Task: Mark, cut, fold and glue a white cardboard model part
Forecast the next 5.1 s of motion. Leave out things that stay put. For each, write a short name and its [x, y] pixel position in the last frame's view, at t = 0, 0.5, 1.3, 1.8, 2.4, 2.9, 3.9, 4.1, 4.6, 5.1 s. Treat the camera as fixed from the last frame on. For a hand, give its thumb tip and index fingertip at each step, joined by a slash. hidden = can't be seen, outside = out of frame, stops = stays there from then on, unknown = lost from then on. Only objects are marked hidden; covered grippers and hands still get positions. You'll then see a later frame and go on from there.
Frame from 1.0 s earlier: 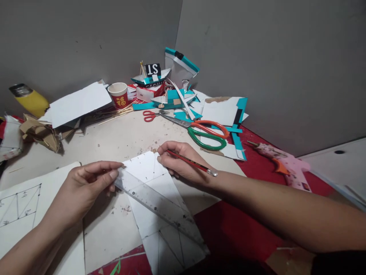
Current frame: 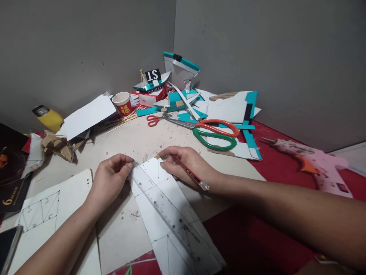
clear plastic ruler: [170, 217] [165, 213] [164, 208] [164, 224] [176, 219] [176, 217] [175, 214] [175, 213] [180, 220] [191, 249]
red and black pencil: [189, 172] [190, 176] [185, 169] [184, 172] [183, 176] [185, 175] [187, 182] [185, 178] [178, 168] [165, 169]
white cardboard piece with pencil lines: [170, 216] [173, 210] [171, 203] [173, 207] [175, 213] [175, 212] [174, 211] [173, 211] [169, 216] [171, 230]
left hand: [134, 163]/[135, 164] [136, 170]/[142, 169] [137, 171]/[142, 169] [140, 184]/[142, 184] [169, 226]/[155, 182] [172, 228]/[156, 182] [175, 230]/[157, 180] [173, 230]/[156, 181] [179, 245]/[160, 195] [186, 274]/[167, 221]

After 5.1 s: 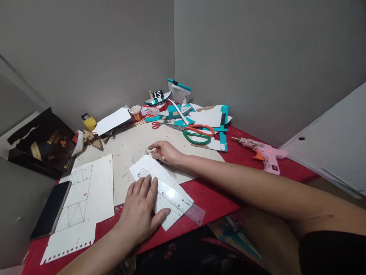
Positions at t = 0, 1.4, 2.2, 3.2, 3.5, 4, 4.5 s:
clear plastic ruler: [169, 196] [164, 177] [165, 177] [167, 179] stops
red and black pencil: [161, 154] [187, 171] [187, 172] [186, 165] [177, 143] [166, 142] [164, 141]
white cardboard piece with pencil lines: [160, 189] [166, 181] stops
right hand: [147, 154]/[147, 150] [183, 180]/[172, 173] [184, 183]/[174, 177] [182, 164]/[169, 158] [155, 146]/[152, 154] [148, 152]/[149, 153] [146, 151]/[149, 153]

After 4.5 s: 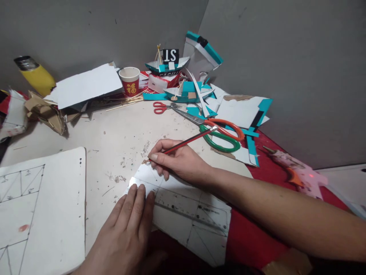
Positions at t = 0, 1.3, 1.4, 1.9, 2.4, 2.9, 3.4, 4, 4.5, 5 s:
clear plastic ruler: [176, 202] [175, 203] [175, 202] [175, 202] [181, 210] [170, 203] [168, 203] [169, 202] [178, 206] [177, 222]
red and black pencil: [182, 144] [178, 127] [178, 127] [177, 128] [179, 128] [177, 127] [174, 133] [174, 134] [180, 136] [178, 137]
left hand: [160, 246]/[153, 197] [162, 246]/[154, 198] [162, 245]/[153, 197] [163, 244]/[154, 197] [168, 260]/[154, 198] [173, 260]/[152, 196] [172, 261]/[151, 196] [170, 255]/[152, 196] [167, 256]/[152, 197] [166, 253]/[156, 212]
right hand: [148, 156]/[151, 160] [156, 146]/[162, 156] [156, 146]/[162, 156] [156, 146]/[164, 156] [153, 148]/[162, 160] [148, 152]/[160, 164] [145, 153]/[158, 164] [142, 153]/[155, 165] [149, 148]/[150, 153] [150, 148]/[150, 152]

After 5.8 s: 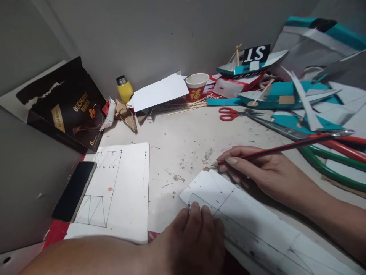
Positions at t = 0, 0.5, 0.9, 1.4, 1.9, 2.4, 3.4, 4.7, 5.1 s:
clear plastic ruler: [246, 243] [242, 239] [239, 234] [246, 238] [259, 255] [261, 251] [243, 244] [252, 251] [258, 253]
red and black pencil: [277, 150] [262, 153] [257, 155] [264, 157] [267, 161] [272, 153] [267, 152] [272, 150] [266, 153]
left hand: outside/[220, 221] outside/[220, 222] [243, 274]/[219, 221] outside/[222, 222] [226, 260]/[223, 229] [232, 256]/[229, 230] [235, 268]/[228, 233] [226, 261]/[225, 230] [229, 257]/[228, 230]
right hand: [222, 156]/[219, 162] [217, 158]/[220, 168] [219, 159]/[220, 167] [217, 162]/[219, 170] [229, 177]/[229, 182] [230, 167]/[234, 173] [222, 164]/[227, 177] [226, 160]/[228, 160] [226, 162]/[224, 162]

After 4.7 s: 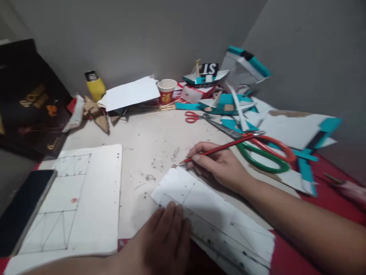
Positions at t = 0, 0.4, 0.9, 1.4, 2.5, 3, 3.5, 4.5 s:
clear plastic ruler: [209, 235] [213, 236] [214, 236] [214, 238] [209, 237] [210, 237] [210, 224] [208, 217]
red and black pencil: [220, 148] [216, 150] [218, 149] [216, 154] [224, 149] [227, 149] [232, 145] [231, 143]
left hand: [191, 250]/[190, 222] [192, 246]/[192, 222] [191, 246]/[192, 223] [192, 246]/[192, 222] [194, 252]/[192, 222] [194, 256]/[190, 220] [184, 233]/[185, 203] [183, 230]/[184, 192]
right hand: [189, 158]/[191, 158] [190, 160]/[188, 160] [191, 161]/[189, 161] [194, 170]/[194, 173] [195, 160]/[189, 165] [193, 156]/[187, 162] [196, 151]/[189, 158] [198, 151]/[192, 159]

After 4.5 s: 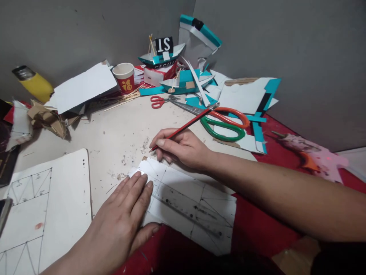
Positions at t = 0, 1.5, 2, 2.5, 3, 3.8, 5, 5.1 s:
clear plastic ruler: [177, 202] [179, 207] [180, 211] [174, 202] [175, 197] [171, 193] [162, 196] [162, 197]
red and black pencil: [183, 128] [183, 128] [184, 130] [182, 130] [183, 128] [184, 126] [167, 144] [168, 143]
left hand: [157, 222]/[154, 185] [161, 233]/[155, 193] [166, 242]/[157, 206] [160, 231]/[151, 192] [164, 237]/[151, 189] [167, 239]/[153, 189] [160, 225]/[155, 191] [161, 227]/[155, 191]

